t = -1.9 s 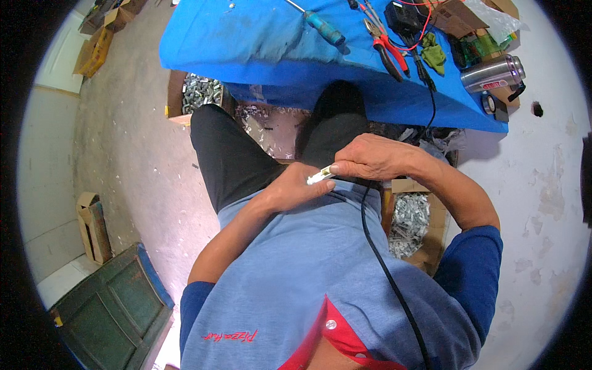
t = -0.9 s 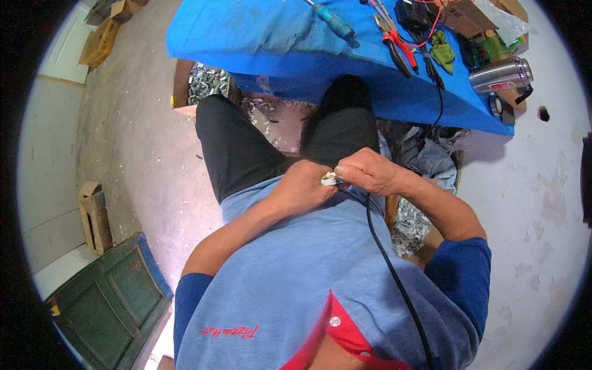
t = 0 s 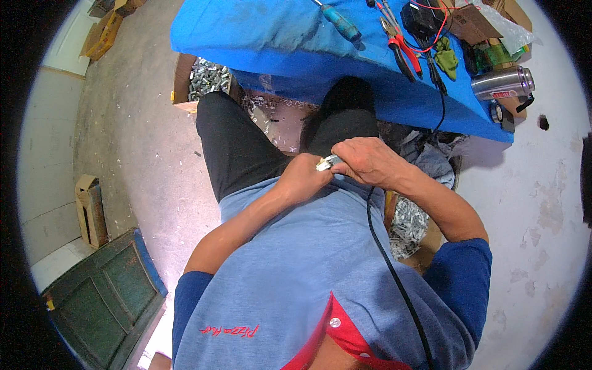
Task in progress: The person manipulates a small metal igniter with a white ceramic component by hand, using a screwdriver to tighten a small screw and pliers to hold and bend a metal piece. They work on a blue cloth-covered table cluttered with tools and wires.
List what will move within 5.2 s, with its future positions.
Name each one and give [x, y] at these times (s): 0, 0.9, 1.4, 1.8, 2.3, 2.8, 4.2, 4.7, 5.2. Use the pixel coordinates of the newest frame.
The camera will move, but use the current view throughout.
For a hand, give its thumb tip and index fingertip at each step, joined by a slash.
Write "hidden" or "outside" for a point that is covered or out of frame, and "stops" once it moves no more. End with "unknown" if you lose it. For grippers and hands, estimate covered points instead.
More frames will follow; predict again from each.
grey cylindrical igniter with white leads: [330, 161] [320, 140] [324, 147] [314, 140] [308, 136] [298, 134] [309, 129] stops
small white and silver metal piece: [321, 166] [310, 140] [312, 151] [301, 141] [295, 138] [291, 139] [297, 138] stops
left hand: [334, 169]/[320, 178] [314, 145]/[307, 150] [318, 157]/[314, 159] [304, 147]/[302, 150] [302, 141]/[298, 147] [305, 140]/[310, 142] [313, 141]/[311, 149] stops
right hand: [336, 171]/[342, 157] [320, 146]/[325, 142] [330, 152]/[330, 144] [312, 145]/[317, 141] [304, 139]/[312, 141] [300, 128]/[304, 140] [323, 120]/[311, 122] [316, 127]/[312, 119] [313, 132]/[310, 117]

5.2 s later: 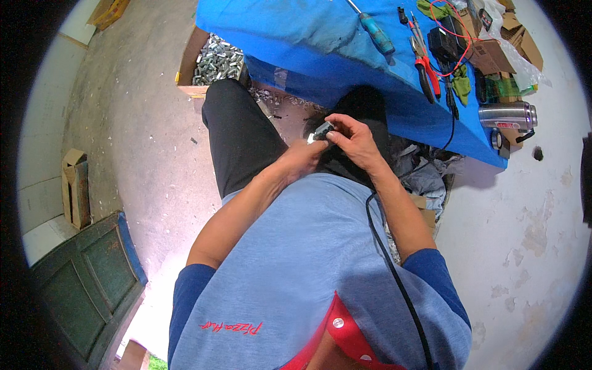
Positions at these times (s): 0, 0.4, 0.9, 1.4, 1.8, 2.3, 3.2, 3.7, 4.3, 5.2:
grey cylindrical igniter with white leads: [322, 131] [320, 125] [316, 120] [320, 124] [313, 123] [319, 122] [335, 131] [336, 139] [338, 144] [333, 153]
small white and silver metal piece: [311, 139] [310, 135] [306, 132] [310, 136] [307, 136] [311, 136] [326, 143] [324, 147] [326, 145] [325, 154]
left hand: [327, 142]/[322, 152] [325, 140]/[326, 149] [316, 136]/[315, 141] [322, 140]/[321, 147] [320, 140]/[323, 139] [328, 140]/[318, 151] [343, 153]/[322, 160] [338, 155]/[329, 164] [329, 150]/[324, 151] [331, 157]/[324, 158]
right hand: [329, 136]/[327, 120] [325, 130]/[326, 125] [324, 121]/[326, 121] [323, 125]/[326, 125] [318, 138]/[320, 138] [348, 131]/[347, 123] [409, 157]/[406, 150] [339, 139]/[343, 130] [344, 151]/[349, 138] [334, 160]/[347, 173]

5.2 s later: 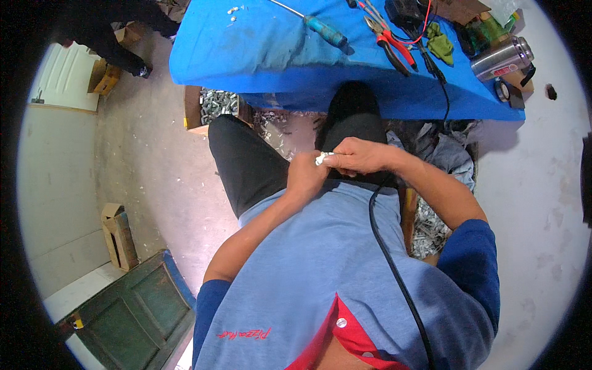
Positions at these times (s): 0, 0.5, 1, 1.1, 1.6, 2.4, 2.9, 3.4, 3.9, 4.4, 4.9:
grey cylindrical igniter with white leads: [327, 156] [317, 149] [322, 134] [327, 136] [328, 129] [337, 137] [367, 127] [393, 123] [463, 195] [348, 142] [325, 142]
small white and silver metal piece: [319, 160] [310, 150] [317, 137] [321, 143] [323, 131] [325, 132] [336, 144] [376, 142] hidden hidden hidden
left hand: [327, 161]/[322, 163] [318, 151]/[313, 156] [328, 138]/[323, 143] [330, 145]/[323, 150] [326, 134]/[326, 150] [320, 126]/[332, 150] [329, 135]/[330, 162] [333, 131]/[338, 161] [331, 139]/[327, 158] [324, 132]/[330, 156] [320, 134]/[334, 146]
right hand: [325, 164]/[345, 172] [317, 151]/[326, 160] [326, 130]/[338, 148] [331, 133]/[349, 151] [334, 123]/[344, 146] [336, 122]/[319, 141] [377, 110]/[361, 135] [402, 123]/[378, 131] [466, 196]/[452, 196] [361, 128]/[346, 130] [328, 130]/[315, 138]

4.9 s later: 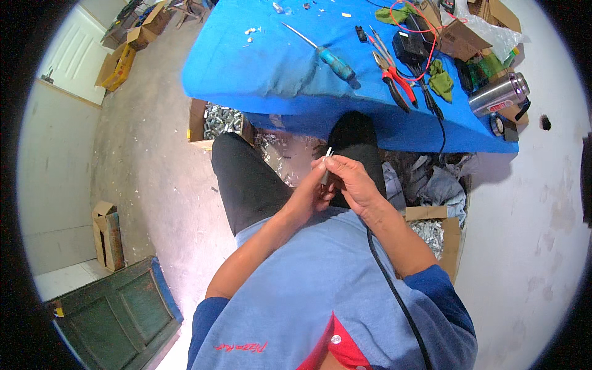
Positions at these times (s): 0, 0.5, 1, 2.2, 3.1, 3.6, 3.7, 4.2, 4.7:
grey cylindrical igniter with white leads: [326, 170] [318, 157] [312, 156] [343, 180] [328, 177] stops
red and black pliers: [392, 78] [392, 78] [392, 77] [364, 135] [366, 150] [359, 191] [359, 190] [360, 189] [355, 184]
left hand: [322, 162]/[333, 174] [310, 149]/[318, 177] [306, 150]/[313, 176] [335, 179]/[335, 197] [321, 166]/[328, 185] [319, 164]/[325, 190] [320, 165]/[326, 189] [319, 165]/[326, 186] [320, 166]/[319, 190]
right hand: [329, 159]/[316, 166] [375, 110]/[380, 99] [390, 98]/[402, 89] [351, 167]/[349, 142] [361, 176]/[355, 154] [365, 212]/[359, 191] [365, 210]/[358, 187] [368, 212]/[360, 195] [366, 202]/[366, 174]

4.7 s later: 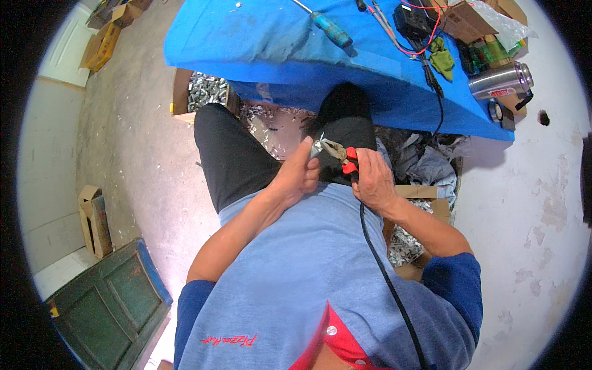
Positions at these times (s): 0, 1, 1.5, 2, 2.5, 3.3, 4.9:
red and black pliers: [347, 158] [334, 152] [346, 157] [349, 118] [333, 119] [340, 123] [330, 124]
left hand: [309, 137]/[308, 164] [298, 136]/[299, 162] [305, 135]/[296, 167] [307, 138]/[297, 169] [310, 140]/[304, 169] [302, 137]/[295, 164] [308, 143]/[322, 162]
right hand: [358, 178]/[359, 148] [353, 176]/[346, 144] [363, 185]/[360, 150] [344, 142]/[340, 119] [327, 139]/[328, 126] [332, 144]/[330, 133] [326, 145]/[323, 136]

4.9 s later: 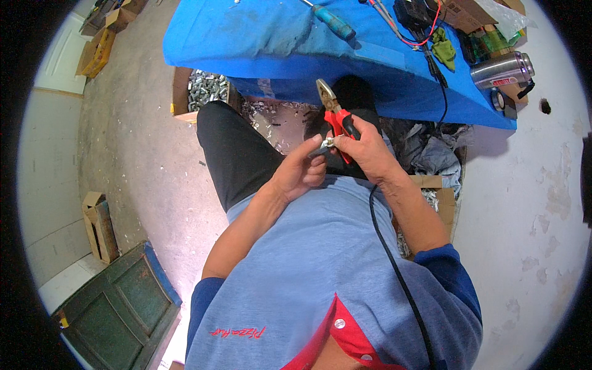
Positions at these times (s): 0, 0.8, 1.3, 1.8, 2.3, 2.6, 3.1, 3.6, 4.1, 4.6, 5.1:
grey cylindrical igniter with white leads: [321, 148] [309, 138] [316, 140] [329, 148] [324, 152] [325, 152] [324, 150] [322, 149] [322, 149] [324, 155] [327, 160]
red and black pliers: [337, 117] [357, 165] [374, 149] [373, 146] [369, 159] [366, 161] [365, 162] [360, 159] [359, 155] [359, 156] [364, 165]
left hand: [315, 136]/[330, 156] [298, 128]/[303, 157] [306, 130]/[310, 158] [325, 146]/[316, 166] [332, 154]/[323, 163] [334, 155]/[322, 162] [333, 153]/[320, 160] [332, 152]/[319, 157] [332, 151]/[319, 157] [335, 159]/[326, 166] [337, 164]/[325, 169]
right hand: [334, 139]/[330, 129] [370, 191]/[351, 170] [388, 176]/[379, 142] [392, 173]/[387, 136] [392, 184]/[387, 151] [386, 185]/[381, 153] [384, 185]/[380, 155] [380, 178]/[377, 152] [379, 180]/[374, 149] [378, 176]/[373, 148] [378, 186]/[373, 158]

